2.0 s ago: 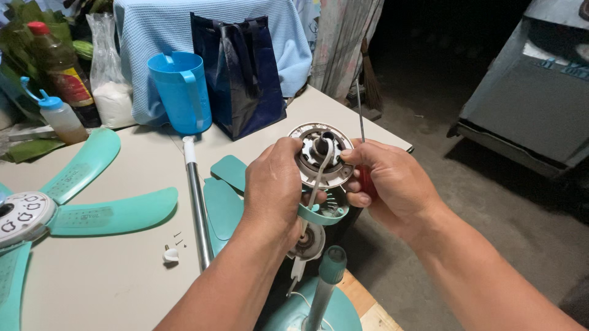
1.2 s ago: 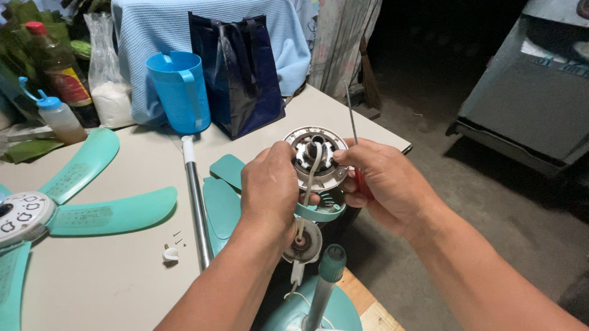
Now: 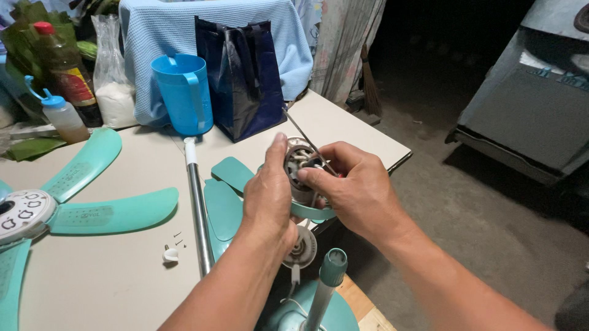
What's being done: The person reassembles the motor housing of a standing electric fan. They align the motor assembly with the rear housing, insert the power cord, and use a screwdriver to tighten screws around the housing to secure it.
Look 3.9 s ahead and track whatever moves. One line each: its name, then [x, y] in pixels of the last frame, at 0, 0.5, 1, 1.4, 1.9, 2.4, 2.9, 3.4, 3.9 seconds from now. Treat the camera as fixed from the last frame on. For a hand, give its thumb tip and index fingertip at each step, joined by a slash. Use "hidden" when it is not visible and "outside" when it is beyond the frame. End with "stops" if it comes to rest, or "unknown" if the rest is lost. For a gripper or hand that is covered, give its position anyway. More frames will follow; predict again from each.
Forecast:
round fan motor assembly: [302, 165] [295, 173] [296, 173] [296, 174] [289, 170] [298, 175] [307, 178] stops
white rear motor housing: [298, 247] [302, 254] [302, 253] [300, 253] [304, 240] [310, 249] [308, 259] stops
red-handled screwdriver: [326, 164] [320, 163] [327, 162] [326, 164] [333, 161] [340, 158] [348, 161] [344, 160] [340, 160]
left hand: [277, 137]/[300, 152] [276, 129]/[312, 146] [278, 136]/[303, 150] [278, 140]/[297, 153] [263, 134]/[294, 141] [269, 145]/[307, 151] [276, 145]/[319, 158] [281, 141]/[316, 154] [282, 145]/[316, 155]
right hand: [302, 172]/[306, 165] [304, 176]/[303, 171] [306, 175]/[303, 172] [308, 179]/[304, 171] [314, 166]/[308, 154] [323, 169]/[320, 166] [331, 174]/[335, 178] [335, 164]/[332, 176] [331, 162]/[330, 182]

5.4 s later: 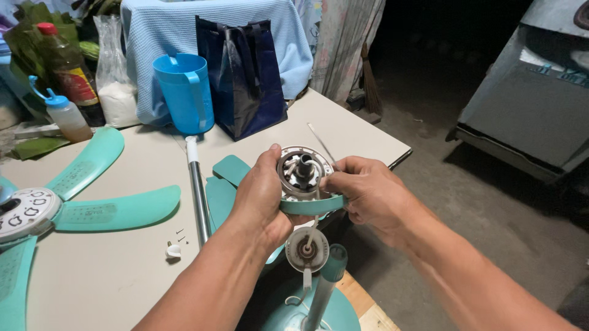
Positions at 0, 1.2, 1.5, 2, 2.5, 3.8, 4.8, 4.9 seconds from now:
round fan motor assembly: [303, 172] [308, 165] [311, 164] [312, 163] [313, 169] [309, 179] [314, 175] [312, 173]
teal vented motor cover: [313, 203] [317, 197] [321, 192] [324, 192] [326, 202] [323, 206] [325, 203] [323, 201]
red-handled screwdriver: [334, 163] [344, 150] [348, 149] [347, 147] [346, 150] [341, 161] [363, 147] [363, 146]
white power cord: [318, 191] [323, 175] [323, 174] [327, 175] [330, 186] [327, 195] [327, 191] [324, 189]
left hand: [273, 151]/[301, 156] [283, 145]/[306, 150] [286, 149]/[311, 155] [292, 158]/[318, 158] [312, 176]/[319, 156] [307, 186]/[316, 170] [306, 185]/[316, 167] [301, 184]/[310, 169]
right hand: [324, 179]/[323, 182] [329, 159]/[329, 163] [333, 156]/[335, 165] [343, 149]/[332, 160] [334, 152]/[335, 167] [327, 178]/[323, 172] [358, 154]/[354, 164] [360, 153]/[355, 168]

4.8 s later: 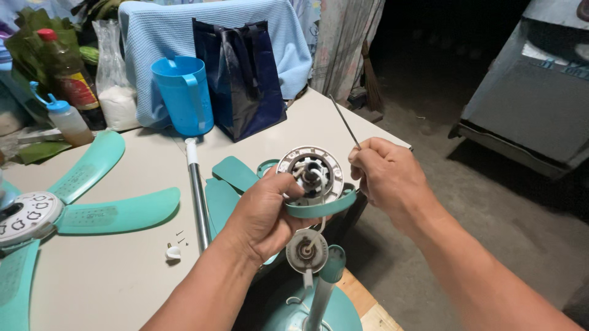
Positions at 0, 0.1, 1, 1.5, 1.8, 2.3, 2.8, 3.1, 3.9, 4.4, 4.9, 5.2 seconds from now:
round fan motor assembly: [310, 176] [308, 174] [309, 176] [315, 182] [315, 182] [312, 181] [303, 174] [300, 170] [304, 170] [304, 165] [292, 159] [291, 165]
teal vented motor cover: [321, 203] [319, 201] [322, 210] [324, 211] [325, 210] [322, 210] [312, 198] [308, 193] [309, 197] [313, 190] [294, 187] [296, 193]
white rear motor housing: [307, 251] [308, 250] [301, 256] [305, 261] [304, 261] [306, 261] [303, 257] [302, 250] [300, 252] [306, 247] [296, 248] [289, 247]
red-handled screwdriver: [359, 147] [359, 146] [369, 158] [354, 165] [350, 164] [348, 166] [360, 158] [354, 158] [334, 163] [337, 153] [336, 149] [346, 144]
white power cord: [323, 191] [320, 189] [326, 201] [329, 202] [329, 201] [326, 200] [312, 225] [308, 220] [306, 223] [314, 217] [293, 216] [290, 213]
left hand: [301, 186]/[312, 168] [296, 185]/[306, 169] [307, 189]/[311, 158] [303, 189]/[314, 176] [302, 175]/[314, 176] [301, 179]/[313, 169] [288, 167]/[304, 171] [283, 163]/[300, 168] [288, 164]/[307, 170] [285, 160]/[309, 163] [268, 164]/[311, 163] [267, 163]/[296, 164]
right hand: [354, 154]/[350, 164] [356, 153]/[351, 168] [340, 161]/[338, 164] [333, 175]/[327, 174] [334, 176]/[331, 180] [328, 178]/[323, 178] [337, 167]/[334, 169] [337, 165]/[334, 172] [329, 164]/[327, 184] [340, 146]/[331, 177] [330, 154]/[320, 171] [330, 147]/[329, 161]

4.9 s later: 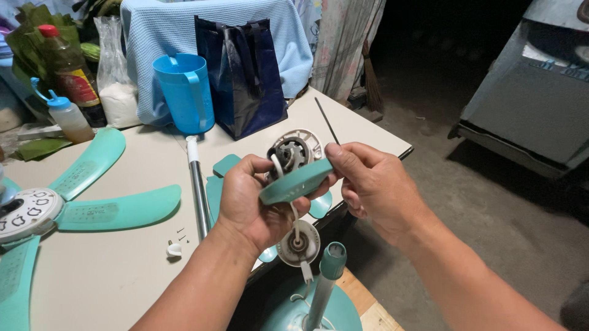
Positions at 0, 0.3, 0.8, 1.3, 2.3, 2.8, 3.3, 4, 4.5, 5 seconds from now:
round fan motor assembly: [294, 154] [294, 161] [282, 158] [267, 162] [265, 157] [291, 155] [277, 143] [271, 103] [281, 84] [225, 100]
teal vented motor cover: [296, 183] [298, 189] [292, 187] [286, 182] [287, 174] [303, 182] [298, 196] [306, 197] [301, 194] [286, 176]
white rear motor housing: [297, 244] [290, 242] [284, 235] [284, 229] [292, 224] [298, 232] [292, 238] [289, 221] [306, 202] [323, 182]
red-handled screwdriver: [339, 144] [350, 139] [330, 166] [331, 167] [351, 170] [360, 171] [344, 192] [356, 196] [356, 198] [356, 201]
white power cord: [294, 211] [292, 208] [292, 180] [279, 174] [289, 200] [300, 202] [295, 178] [295, 148] [299, 135] [250, 148]
left hand: [270, 160]/[313, 159] [270, 159]/[298, 160] [263, 154]/[282, 155] [252, 162]/[268, 155] [249, 161]/[266, 147] [271, 157]/[296, 151] [268, 138]/[275, 118] [251, 99]/[275, 92] [257, 84]/[279, 71] [199, 101]/[226, 83]
right hand: [333, 149]/[323, 167] [333, 143]/[332, 157] [329, 163]/[342, 177] [332, 174]/[322, 159] [346, 144]/[345, 143] [327, 186]/[324, 155] [327, 205]/[315, 201] [335, 207]/[323, 189] [312, 233]/[305, 209] [333, 198]/[335, 205]

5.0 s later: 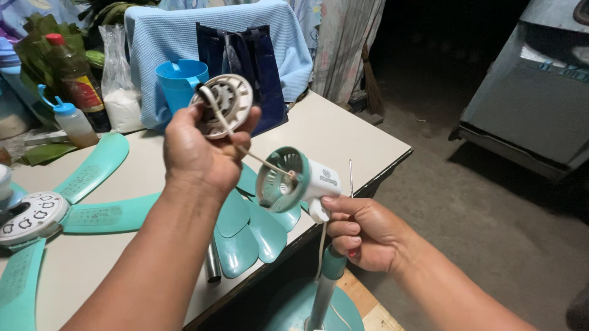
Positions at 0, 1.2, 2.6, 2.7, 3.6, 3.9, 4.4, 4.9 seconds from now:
round fan motor assembly: [222, 106] [308, 66] [237, 124] [248, 128] [253, 183] [261, 175] [261, 167] [256, 172]
teal vented motor cover: [283, 179] [322, 190] [331, 183] [332, 181] [299, 182] [316, 185] [313, 180] [307, 181]
white rear motor housing: [319, 184] [336, 235] [329, 223] [329, 221] [300, 223] [299, 220] [297, 206] [294, 210]
red-handled screwdriver: [352, 202] hidden hidden hidden hidden [370, 175] [348, 167] [323, 178]
white power cord: [247, 152] [311, 129] [299, 124] [308, 123] [282, 128] [298, 127] [309, 124] [298, 129]
left hand: [197, 108]/[223, 90] [277, 53]/[310, 55] [240, 123]/[233, 121] [254, 136]/[238, 122] [274, 172]/[282, 174] [274, 169]/[256, 171] [274, 164]/[243, 157] [268, 173]/[241, 173]
right hand: [329, 200]/[331, 207] [337, 191]/[324, 225] [335, 199]/[302, 218] [335, 196]/[302, 214] [316, 206]/[303, 226] [353, 181]/[345, 193] [309, 185]/[316, 187] [302, 186]/[318, 191]

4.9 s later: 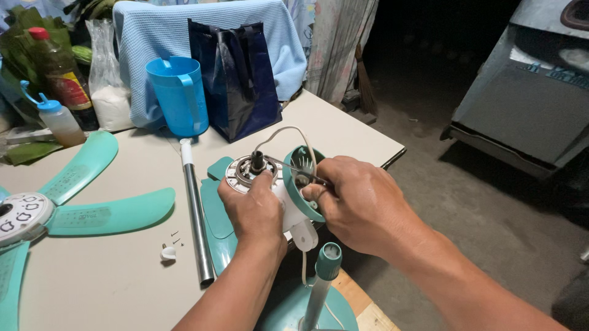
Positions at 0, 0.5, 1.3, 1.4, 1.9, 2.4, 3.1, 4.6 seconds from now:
round fan motor assembly: [253, 173] [254, 172] [258, 183] [256, 184] [260, 190] [265, 190] [263, 193] hidden
teal vented motor cover: [306, 183] [313, 189] [305, 199] [309, 200] [304, 197] [311, 197] [313, 197] [274, 156]
white rear motor housing: [292, 211] [292, 210] [290, 224] [289, 223] [293, 229] [297, 229] [296, 231] [278, 195]
red-handled screwdriver: [322, 180] [327, 175] [312, 166] [328, 174] [312, 186] [327, 178] hidden [336, 203]
white power cord: [296, 130] [302, 129] [295, 143] [294, 141] [289, 149] [297, 144] [293, 146] [254, 119]
left hand: [266, 175]/[237, 174] [264, 170]/[237, 167] [269, 182]/[250, 179] [268, 182]/[251, 179] [276, 189]/[258, 185] [281, 185]/[285, 184] [284, 190]/[289, 185] [250, 169]/[266, 157]
right hand: [302, 188]/[317, 192] [304, 186]/[316, 206] [297, 203]/[310, 208] [300, 201]/[313, 204] [300, 203]/[317, 213] [304, 198]/[320, 210] [315, 191]/[314, 183] [313, 201]/[305, 226]

